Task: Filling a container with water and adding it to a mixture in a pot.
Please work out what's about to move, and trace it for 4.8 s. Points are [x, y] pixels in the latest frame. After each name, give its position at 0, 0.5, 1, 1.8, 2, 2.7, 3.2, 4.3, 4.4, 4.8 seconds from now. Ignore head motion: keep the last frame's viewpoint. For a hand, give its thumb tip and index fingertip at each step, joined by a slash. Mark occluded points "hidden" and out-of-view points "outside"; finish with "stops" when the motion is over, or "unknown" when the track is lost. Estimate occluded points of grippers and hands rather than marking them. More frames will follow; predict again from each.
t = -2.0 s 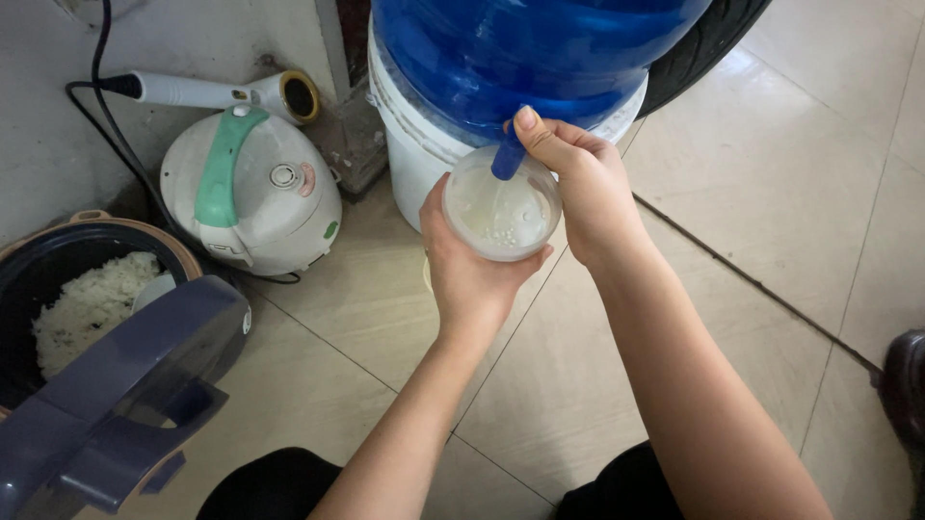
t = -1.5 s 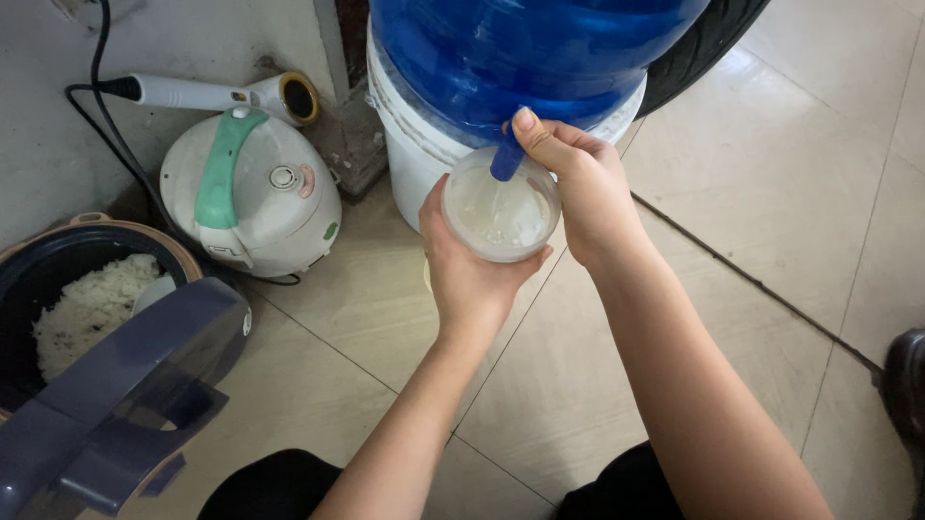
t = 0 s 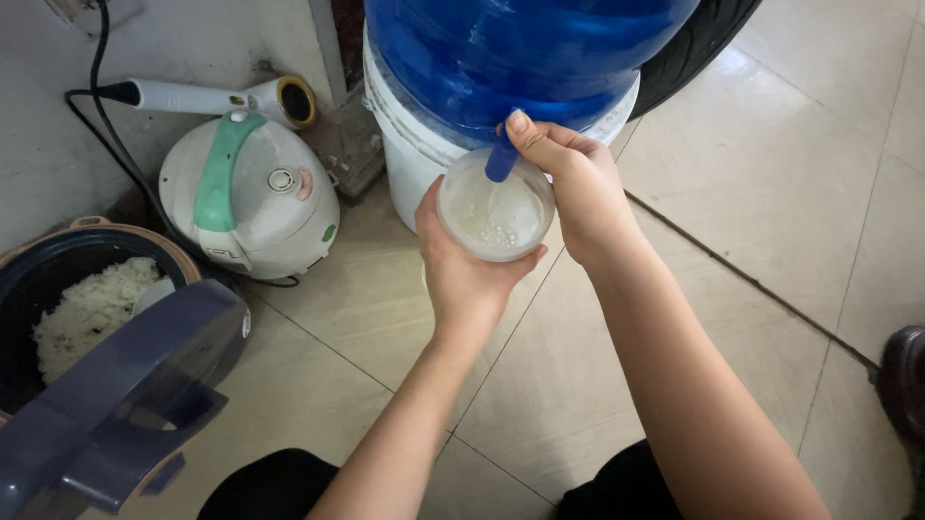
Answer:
tall clear plastic container: [494, 207] [490, 209] [534, 274] hidden hidden hidden hidden hidden hidden hidden
left hand: [547, 255]/[446, 177] [544, 261]/[456, 180] [584, 328]/[506, 244] unknown
right hand: [505, 116]/[502, 137] [556, 115]/[519, 153] [655, 205]/[592, 210] unknown

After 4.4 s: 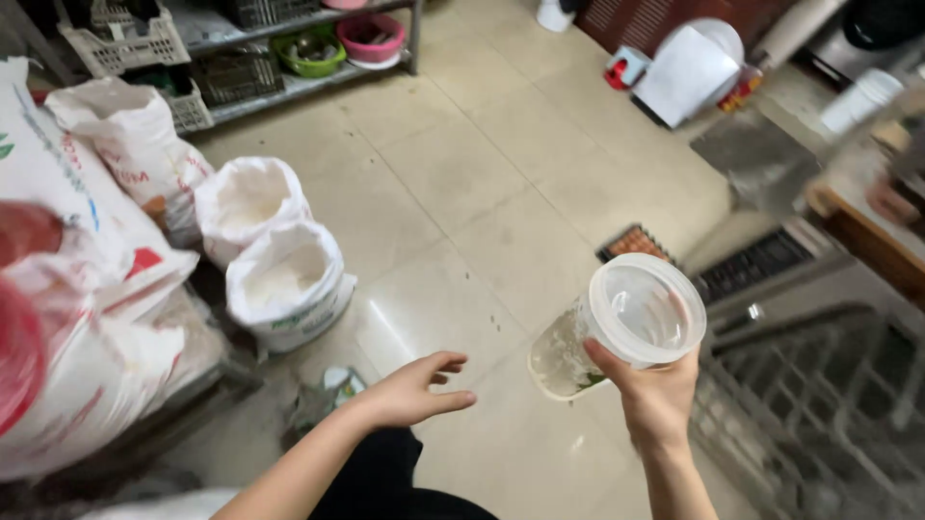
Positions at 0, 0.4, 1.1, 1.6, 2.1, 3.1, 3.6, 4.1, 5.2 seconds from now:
tall clear plastic container: [619, 329] [565, 109] outside outside outside outside outside outside outside
left hand: [465, 402]/[459, 363] [436, 173]/[428, 168] [436, 8]/[426, 14] outside outside outside outside outside outside
right hand: [594, 353]/[660, 299] [550, 124]/[588, 89] outside outside outside outside outside outside outside

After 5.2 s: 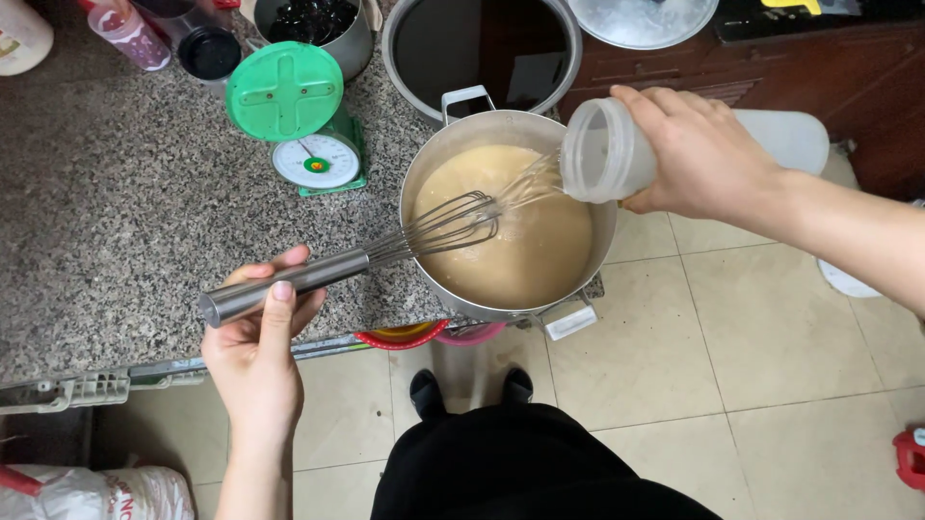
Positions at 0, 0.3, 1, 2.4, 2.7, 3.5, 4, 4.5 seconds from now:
tall clear plastic container: [691, 150] [678, 150] [685, 128] [681, 68] [680, 64] [672, 165] [652, 180] [670, 256]
metal whisk: [351, 261] [366, 256] [366, 256] [370, 256] [375, 255] [430, 261] [453, 283] [477, 270]
left hand: [286, 288]/[272, 266] [293, 280]/[283, 257] [294, 282]/[282, 260] [298, 281]/[285, 259] [309, 279]/[295, 257] [409, 299]/[398, 277] [452, 325]/[440, 312] [481, 336]/[464, 308]
right hand: [630, 203]/[617, 84] [615, 208]/[598, 84] [621, 198]/[590, 73] [640, 110]/[560, 69] [639, 105]/[559, 64] [643, 203]/[685, 78] [637, 229]/[667, 109] [664, 299]/[665, 189]

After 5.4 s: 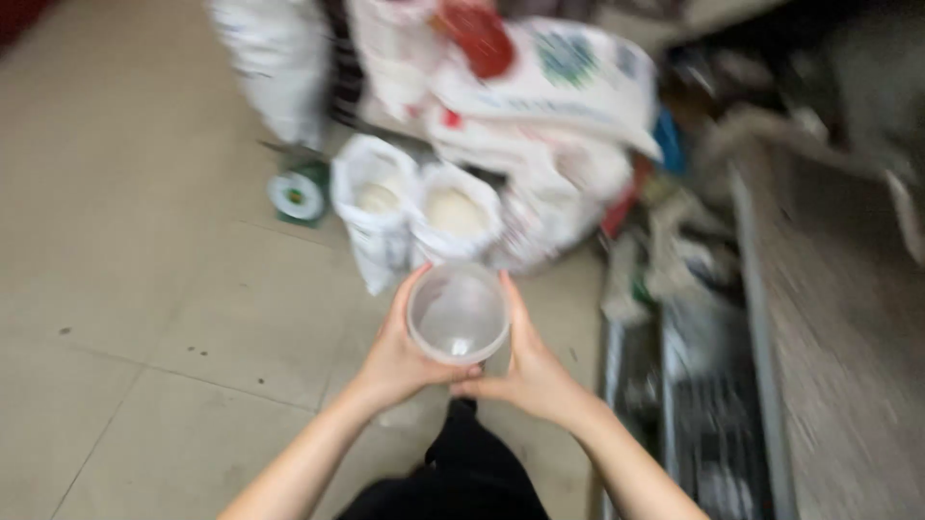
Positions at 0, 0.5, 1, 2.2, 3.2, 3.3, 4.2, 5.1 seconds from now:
tall clear plastic container: [458, 315] [126, 195] outside outside outside outside outside outside
left hand: [481, 375]/[428, 264] [151, 187]/[79, 186] outside outside outside outside outside outside
right hand: [459, 393]/[504, 276] [301, 131]/[284, 129] outside outside outside outside outside outside

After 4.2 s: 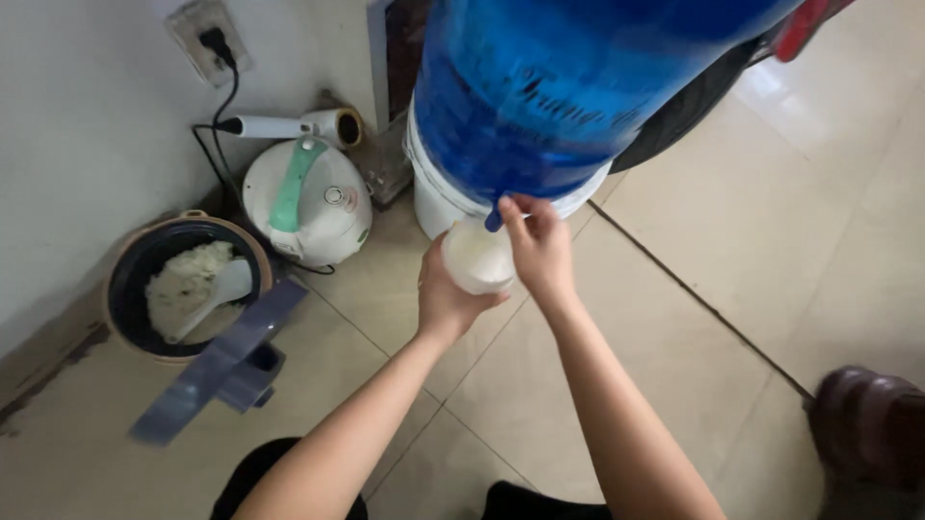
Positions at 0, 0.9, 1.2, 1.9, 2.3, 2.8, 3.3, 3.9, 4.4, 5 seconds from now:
tall clear plastic container: [478, 257] [495, 249] stops
left hand: [516, 294]/[459, 230] [530, 291]/[475, 219] stops

